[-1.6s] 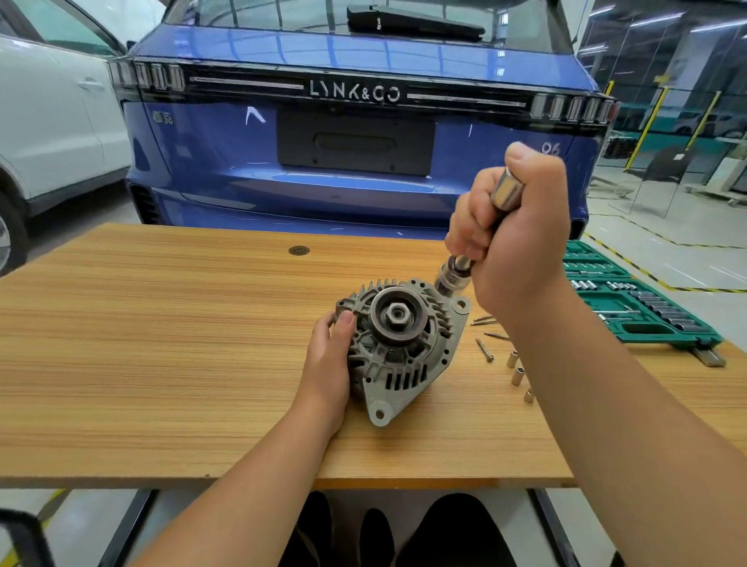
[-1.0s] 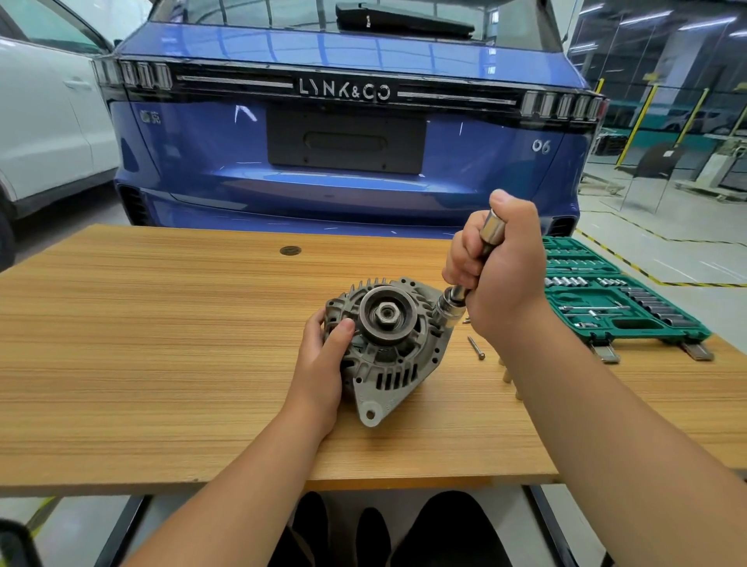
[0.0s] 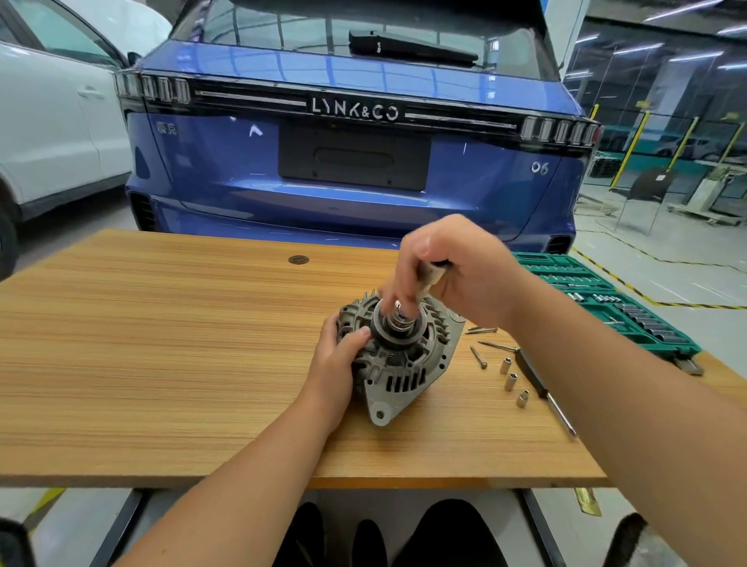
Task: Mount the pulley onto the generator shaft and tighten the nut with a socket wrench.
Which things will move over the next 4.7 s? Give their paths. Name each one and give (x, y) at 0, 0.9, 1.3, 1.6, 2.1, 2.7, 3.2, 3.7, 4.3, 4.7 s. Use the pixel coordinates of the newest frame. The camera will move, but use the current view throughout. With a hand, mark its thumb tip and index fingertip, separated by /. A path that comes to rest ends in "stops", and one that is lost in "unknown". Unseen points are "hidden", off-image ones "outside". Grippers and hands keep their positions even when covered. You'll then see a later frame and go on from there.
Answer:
gray metal generator with pulley: (397, 351) (385, 355) (380, 356) (372, 353) (390, 353) (369, 338) (395, 351) (380, 350) stops
chrome socket wrench: (417, 292) (396, 284) (403, 279) (405, 282) (398, 284) (416, 268) (404, 280) (408, 277) (407, 283) (415, 279)
right hand: (418, 263)/(405, 292) (377, 252)/(385, 277) (406, 245)/(379, 273) (424, 252)/(411, 287) (386, 257)/(408, 292) (430, 243)/(420, 271) (390, 252)/(383, 293) (423, 238)/(398, 279) (410, 248)/(400, 290) (434, 244)/(416, 286)

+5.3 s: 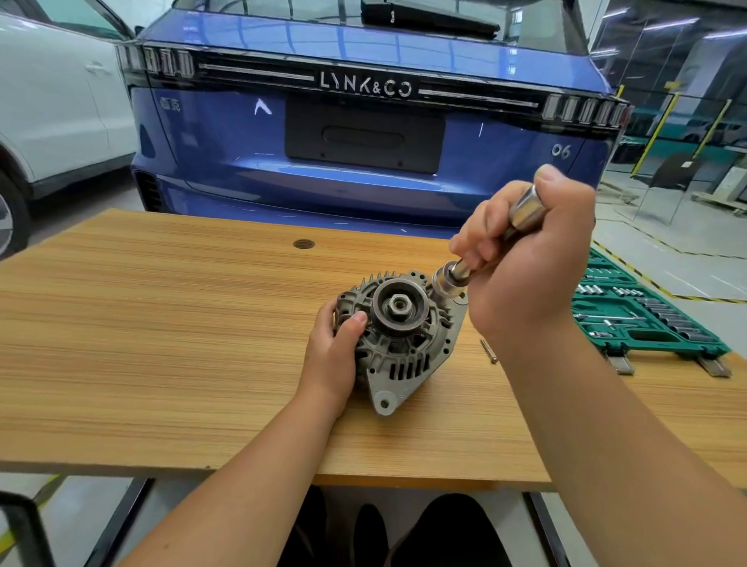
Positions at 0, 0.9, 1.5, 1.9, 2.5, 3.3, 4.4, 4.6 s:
chrome socket wrench: (488, 243) (547, 269) (539, 293) (540, 294) (549, 289) stops
left hand: (364, 312)/(358, 299) (363, 313)/(358, 296) (357, 318)/(359, 301) (359, 318)/(359, 301) (371, 308)/(349, 299) (368, 295)/(349, 310) (377, 295)/(347, 306) (375, 297)/(353, 306)
right hand: (525, 181)/(495, 235) (570, 212)/(554, 242) (548, 250)/(538, 267) (558, 245)/(545, 256) (413, 273)/(411, 295) (383, 335)/(394, 273) (382, 337)/(394, 272) (389, 317)/(391, 269)

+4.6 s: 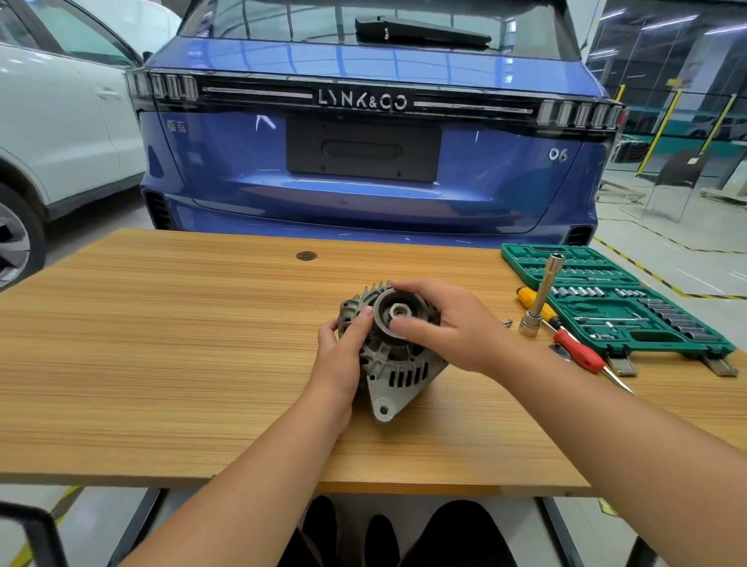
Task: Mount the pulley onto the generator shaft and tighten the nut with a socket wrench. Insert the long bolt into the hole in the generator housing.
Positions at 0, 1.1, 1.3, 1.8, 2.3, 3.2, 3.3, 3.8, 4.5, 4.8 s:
gray metal generator with pulley: (392, 348) (389, 350) (390, 351) (396, 346) (396, 342) (397, 344) (397, 344) (396, 347) (408, 364) (405, 364)
left hand: (372, 306)/(352, 316) (374, 308)/(349, 317) (375, 307)/(351, 318) (374, 309)/(351, 318) (374, 304)/(372, 309) (373, 293)/(394, 310) (372, 299)/(394, 316) (376, 313)/(376, 315) (393, 384)/(385, 299) (397, 387)/(389, 299)
right hand: (384, 326)/(387, 279) (393, 311)/(400, 294) (399, 312)/(405, 297) (397, 269)/(406, 260) (417, 292)/(430, 313) (426, 297)/(419, 314) (427, 295)/(420, 313) (435, 314)/(428, 313) (463, 399)/(417, 314) (445, 392)/(417, 315)

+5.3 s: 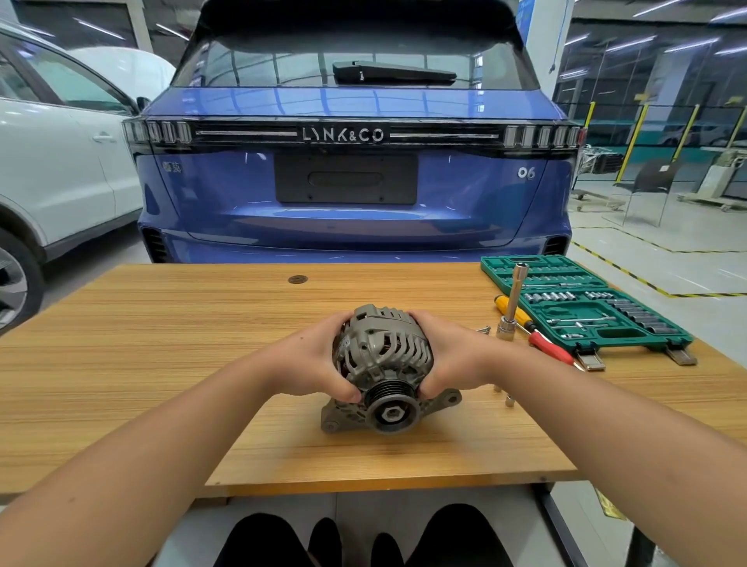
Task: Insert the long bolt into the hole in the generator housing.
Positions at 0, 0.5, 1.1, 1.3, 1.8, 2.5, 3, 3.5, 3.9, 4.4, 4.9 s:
gray metal generator with pulley: (384, 367) (367, 351) (376, 368) (376, 377) (373, 380) (376, 354) stops
left hand: (357, 400)/(366, 321) (346, 393)/(346, 305) (351, 404)/(345, 341) (352, 414)/(343, 366) (330, 399)/(292, 342) (326, 316)/(340, 339) (311, 319)/(331, 342) (322, 313)/(351, 327) (314, 316)/(333, 345) (324, 306)/(354, 326) (321, 313)/(355, 327)
right hand: (418, 395)/(396, 318) (390, 384)/(388, 301) (402, 396)/(409, 334) (403, 409)/(410, 359) (449, 372)/(459, 337) (399, 314)/(392, 318) (410, 309)/(394, 323) (419, 305)/(398, 314) (419, 303)/(399, 310) (401, 295)/(389, 313) (401, 307)/(389, 316)

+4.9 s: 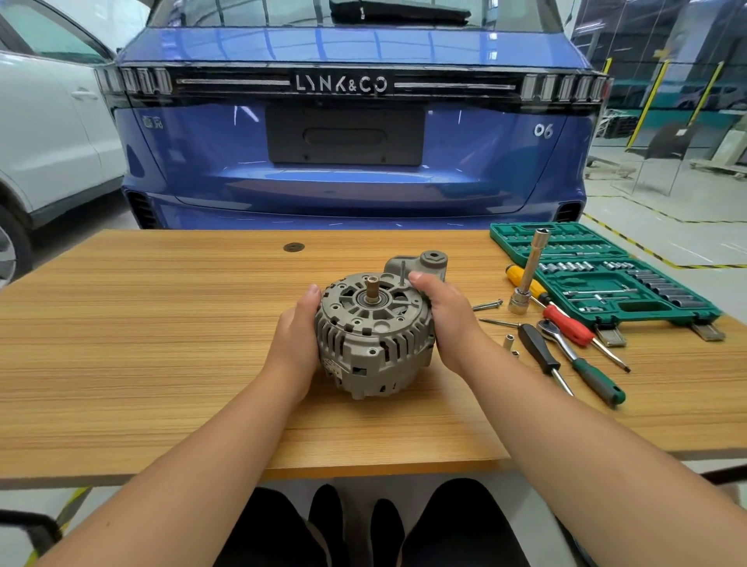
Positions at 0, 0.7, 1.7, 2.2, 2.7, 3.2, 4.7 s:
long steel bolt: (479, 342) (479, 342) (479, 342) (479, 342) (479, 342) (479, 342) (412, 310)
left hand: (317, 285)/(355, 300) (312, 282)/(333, 318) (313, 270)/(342, 293) (312, 285)/(344, 306) (311, 283)/(345, 299) (306, 293)/(342, 316) (353, 351)/(337, 323)
right hand: (408, 278)/(393, 288) (407, 283)/(402, 288) (411, 273)/(397, 281) (415, 271)/(402, 290) (416, 271)/(401, 286) (484, 294)/(481, 305) (418, 290)/(402, 280)

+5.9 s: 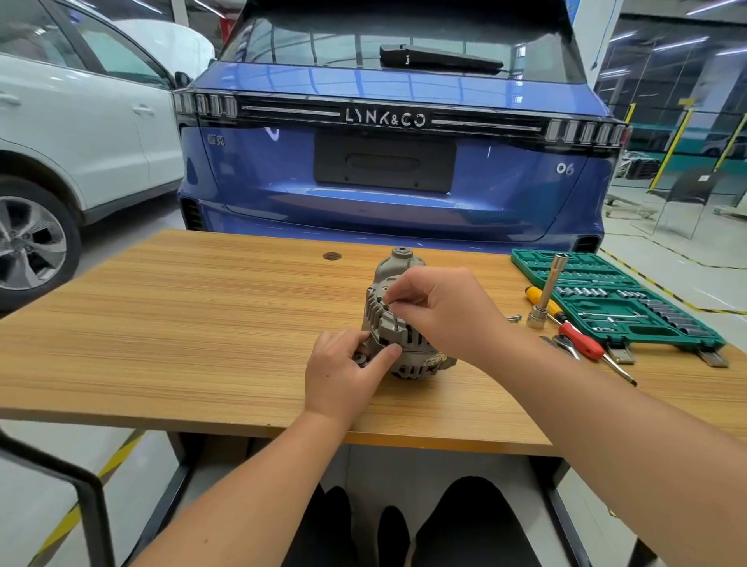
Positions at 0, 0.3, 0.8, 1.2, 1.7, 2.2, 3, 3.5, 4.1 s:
gray metal generator with pulley: (399, 324) (398, 323) (401, 322) (402, 320) (407, 312) stops
long steel bolt: (391, 321) (388, 320) (392, 319) (391, 316) (389, 305) (383, 302) hidden hidden hidden
long steel bolt: (520, 329) (520, 329) (520, 329) (520, 329) (520, 329) (520, 329) (520, 329) (513, 332) (489, 266)
left hand: (392, 346)/(373, 349) (393, 345)/(373, 348) (400, 351)/(372, 340) (394, 348)/(377, 349) (392, 335)/(377, 328) (400, 337)/(380, 294) (358, 311)/(364, 309) (359, 309)/(366, 310) (350, 299)/(359, 303)
right hand: (395, 302)/(385, 294) (397, 312)/(385, 308) (414, 315)/(387, 314) (410, 313)/(387, 310) (401, 306)/(384, 299) (400, 307)/(381, 299) (499, 282)/(491, 291) (531, 331)/(530, 334) (487, 245)/(490, 237)

